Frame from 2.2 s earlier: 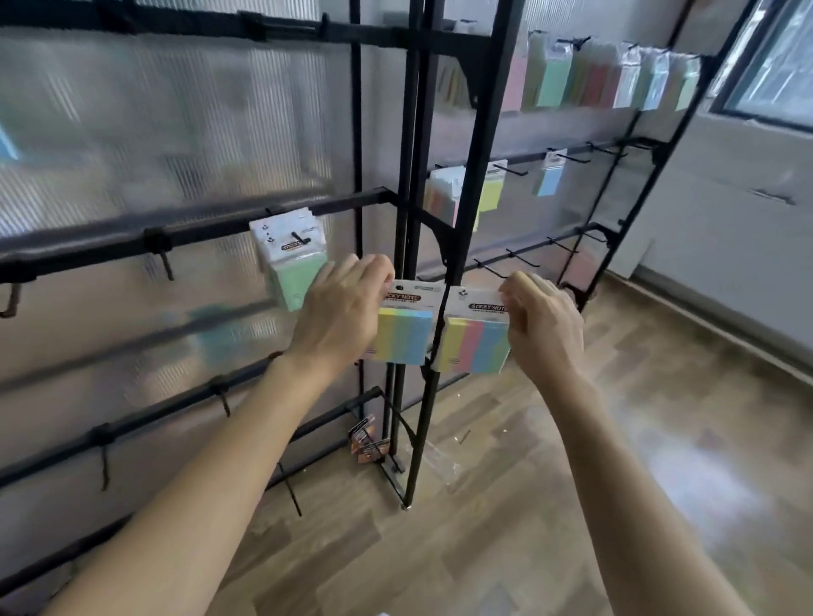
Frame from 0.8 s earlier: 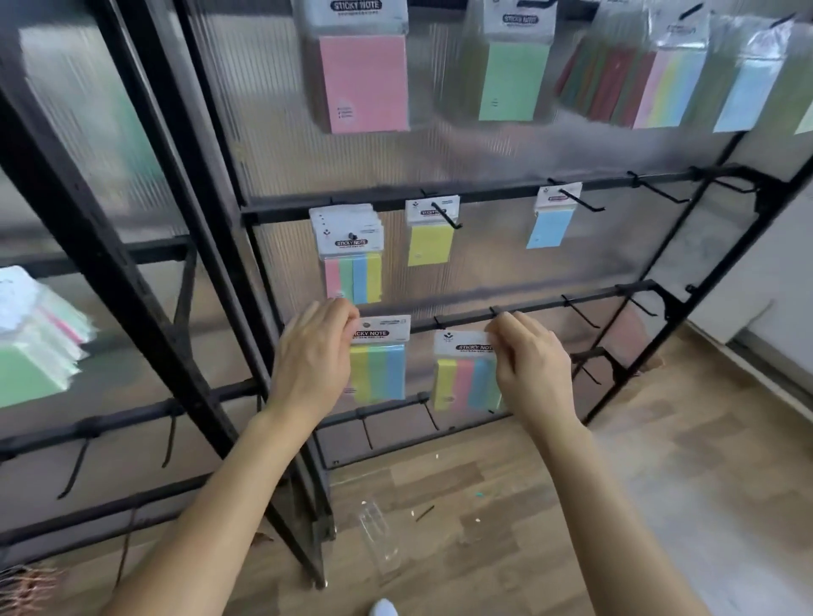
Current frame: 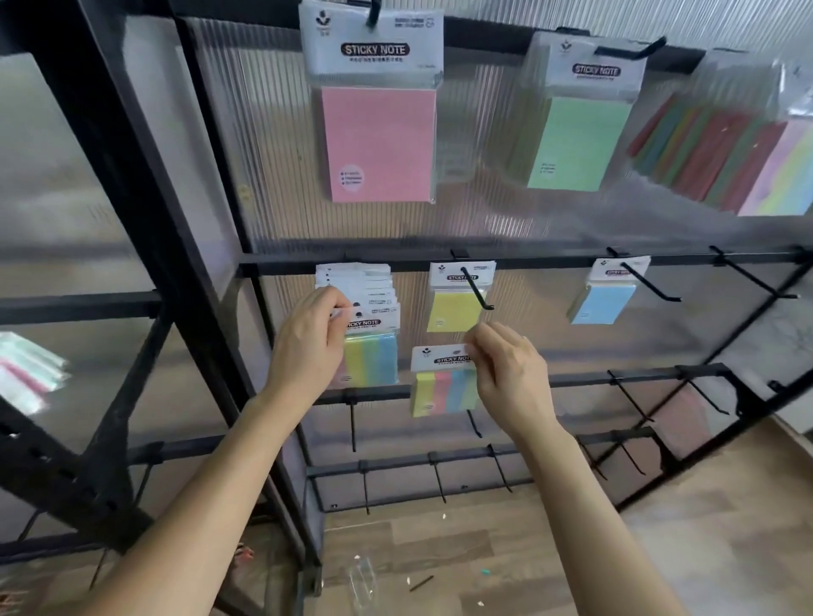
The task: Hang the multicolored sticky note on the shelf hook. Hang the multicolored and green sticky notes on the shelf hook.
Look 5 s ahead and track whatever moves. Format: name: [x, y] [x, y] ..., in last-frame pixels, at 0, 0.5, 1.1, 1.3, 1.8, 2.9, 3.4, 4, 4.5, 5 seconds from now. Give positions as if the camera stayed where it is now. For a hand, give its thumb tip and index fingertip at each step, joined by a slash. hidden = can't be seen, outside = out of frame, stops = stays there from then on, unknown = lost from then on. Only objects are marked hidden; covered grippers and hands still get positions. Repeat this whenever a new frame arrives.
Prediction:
multicolored sticky note pack (yellow, pink, blue, green stripes): [445, 381] [430, 372] [359, 349] stops
left hand: [347, 308]/[345, 314] [340, 304]/[324, 298] [296, 331]/[277, 302] [293, 334]/[275, 308] [297, 348]/[283, 319] [287, 579]/[275, 502] outside unknown
right hand: [477, 343]/[474, 353] [456, 330]/[453, 342] [374, 297]/[370, 307] [370, 298]/[365, 302] [371, 302]/[381, 283] [379, 571]/[391, 485] outside outside outside outside

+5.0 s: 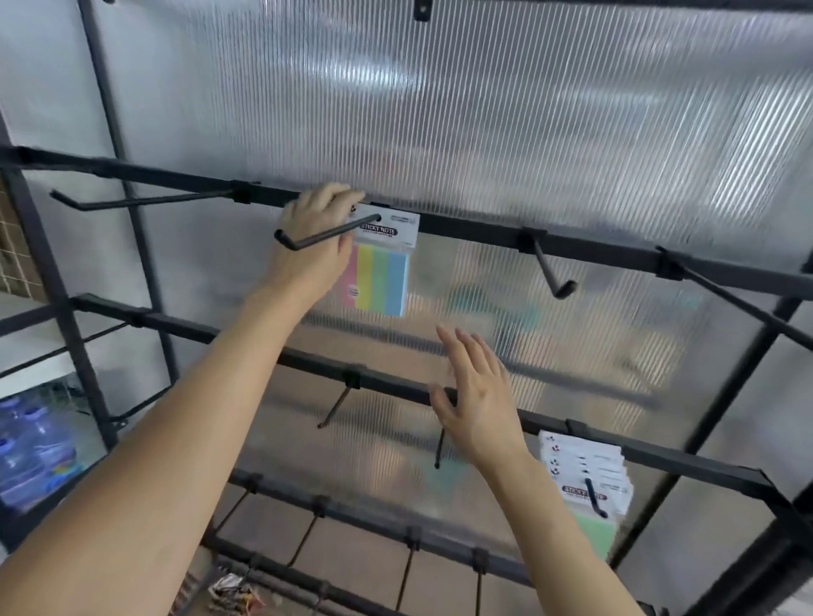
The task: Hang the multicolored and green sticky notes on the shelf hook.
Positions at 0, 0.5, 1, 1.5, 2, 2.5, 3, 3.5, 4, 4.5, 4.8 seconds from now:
multicolored sticky note pack (pink, yellow, green, blue stripes): [379, 262] [385, 262] [353, 272] [310, 306] [343, 416] [480, 510] [514, 515] [520, 553] outside outside outside
green sticky note pack: [588, 523] [588, 523] [588, 523] [588, 523] [588, 523] [588, 523] [569, 518] [590, 552] outside outside outside
left hand: [341, 226]/[353, 193] [370, 204]/[359, 205] [352, 204]/[341, 218] [287, 214]/[293, 219] [329, 307]/[329, 320] [476, 443]/[464, 448] [502, 456]/[487, 462] [495, 484]/[485, 499] [527, 574]/[518, 586] outside outside
right hand: [433, 379]/[440, 322] [434, 364]/[446, 309] [428, 405]/[444, 348] [442, 496]/[473, 423] [517, 550]/[553, 478] [627, 543]/[622, 465] [607, 484]/[607, 467] [626, 510]/[619, 521] outside outside outside

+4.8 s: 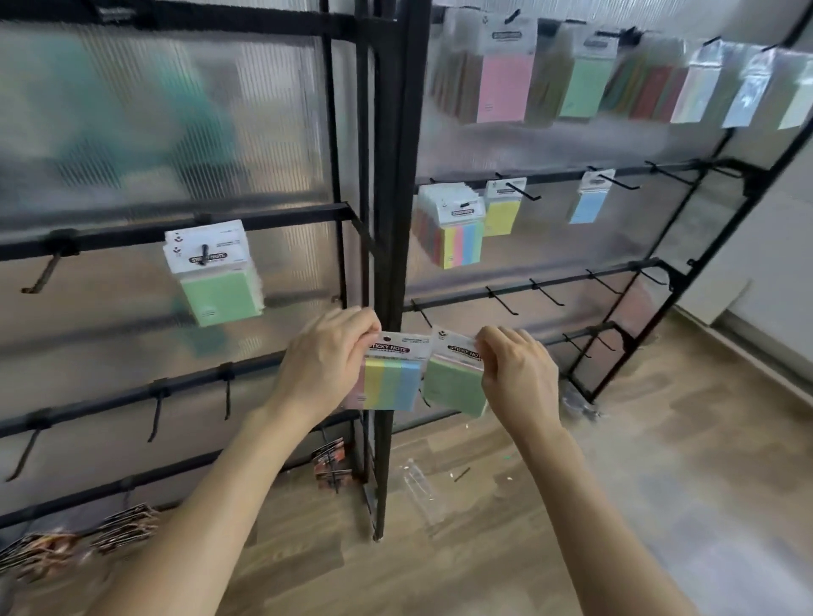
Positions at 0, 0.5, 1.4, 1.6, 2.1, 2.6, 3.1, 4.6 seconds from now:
multicolored sticky note pack (pink, yellow, green, blue stripes): [387, 372] [499, 311] [476, 232] [471, 232] stops
green sticky note pack: [457, 373] [552, 332] [532, 256] [526, 247] [525, 245] [546, 218] [596, 122] [564, 85]
left hand: [379, 332]/[373, 342] [481, 279]/[483, 288] [466, 208]/[464, 214] [460, 205]/[456, 210] [455, 214]/[447, 207] [506, 188]/[488, 175] [563, 153]/[551, 128] [562, 136]/[544, 112]
right hand: [491, 353]/[486, 356] [583, 317]/[581, 318] [557, 224]/[557, 235] [549, 217]/[550, 227] [547, 209]/[545, 224] [573, 180]/[574, 190] [631, 73]/[628, 82] [611, 28]/[602, 30]

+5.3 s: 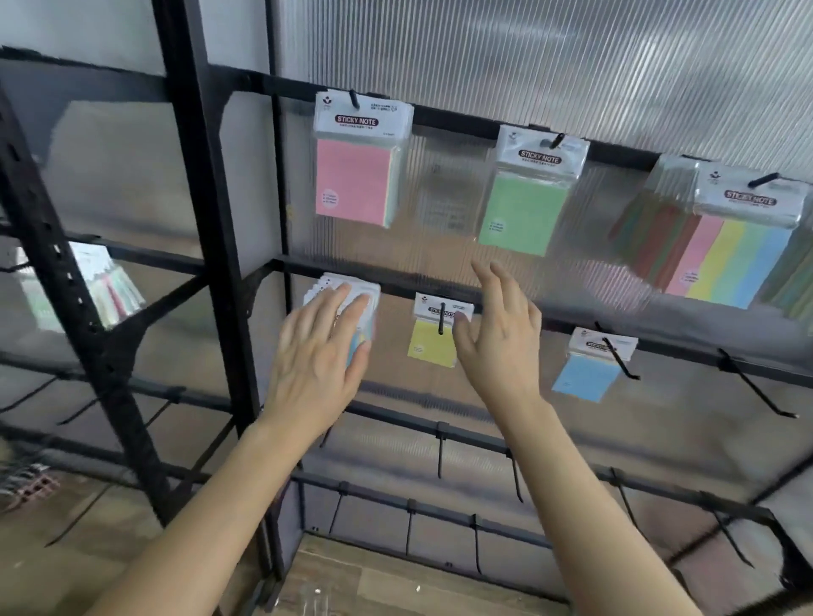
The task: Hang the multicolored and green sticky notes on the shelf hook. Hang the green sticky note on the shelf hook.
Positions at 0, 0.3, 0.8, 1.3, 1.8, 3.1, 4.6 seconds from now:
green sticky note pack: [53, 295] [53, 295] [53, 295] [53, 295] [53, 295] outside [5, 381]
left hand: [362, 335]/[356, 297] [250, 398]/[245, 355] outside outside outside outside/[13, 239] outside
right hand: [463, 314]/[476, 267] [346, 389]/[353, 337] [73, 507]/[91, 433] outside [39, 297]/[57, 264] [2, 269]/[0, 280] [20, 349]/[18, 363]

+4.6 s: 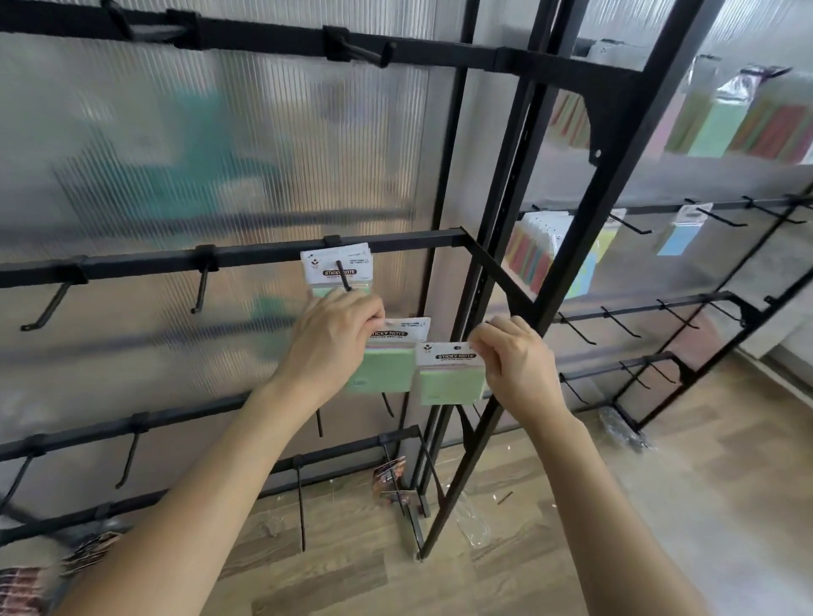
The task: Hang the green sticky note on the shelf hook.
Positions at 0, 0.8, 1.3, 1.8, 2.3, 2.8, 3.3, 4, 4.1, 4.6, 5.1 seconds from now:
green sticky note pack: [451, 375] [690, 432] outside [800, 268] [798, 182] [781, 166] [767, 164] [734, 116] [733, 113] [711, 119] [734, 117]
green sticky note pack: [386, 357] [641, 416] [760, 375] [749, 240] [762, 148] [747, 112] [716, 116] hidden hidden hidden hidden
left hand: [377, 317]/[371, 329] [627, 381]/[621, 393] [747, 338]/[735, 347] [746, 203]/[737, 215] [780, 96]/[771, 106] [775, 58]/[762, 68] [740, 63]/[728, 62] [715, 108]/[702, 74] [717, 109]/[703, 76] [716, 118]/[699, 86] [711, 169]/[691, 141]
right hand: [481, 339]/[478, 351] [735, 406]/[727, 411] outside outside outside outside [807, 122]/[800, 132] [792, 59]/[772, 70] [790, 60]/[771, 71] [764, 64]/[759, 57] [745, 156]/[760, 114]

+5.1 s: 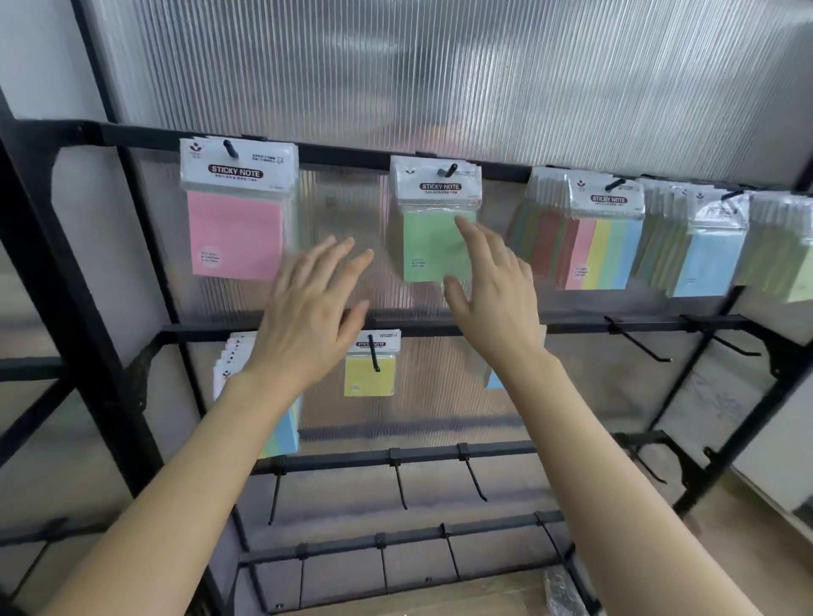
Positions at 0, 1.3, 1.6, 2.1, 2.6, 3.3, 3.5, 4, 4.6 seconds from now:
left hand: [364, 296]/[358, 255] outside outside outside outside outside outside outside outside
right hand: [452, 277]/[461, 221] outside outside outside outside outside outside outside outside

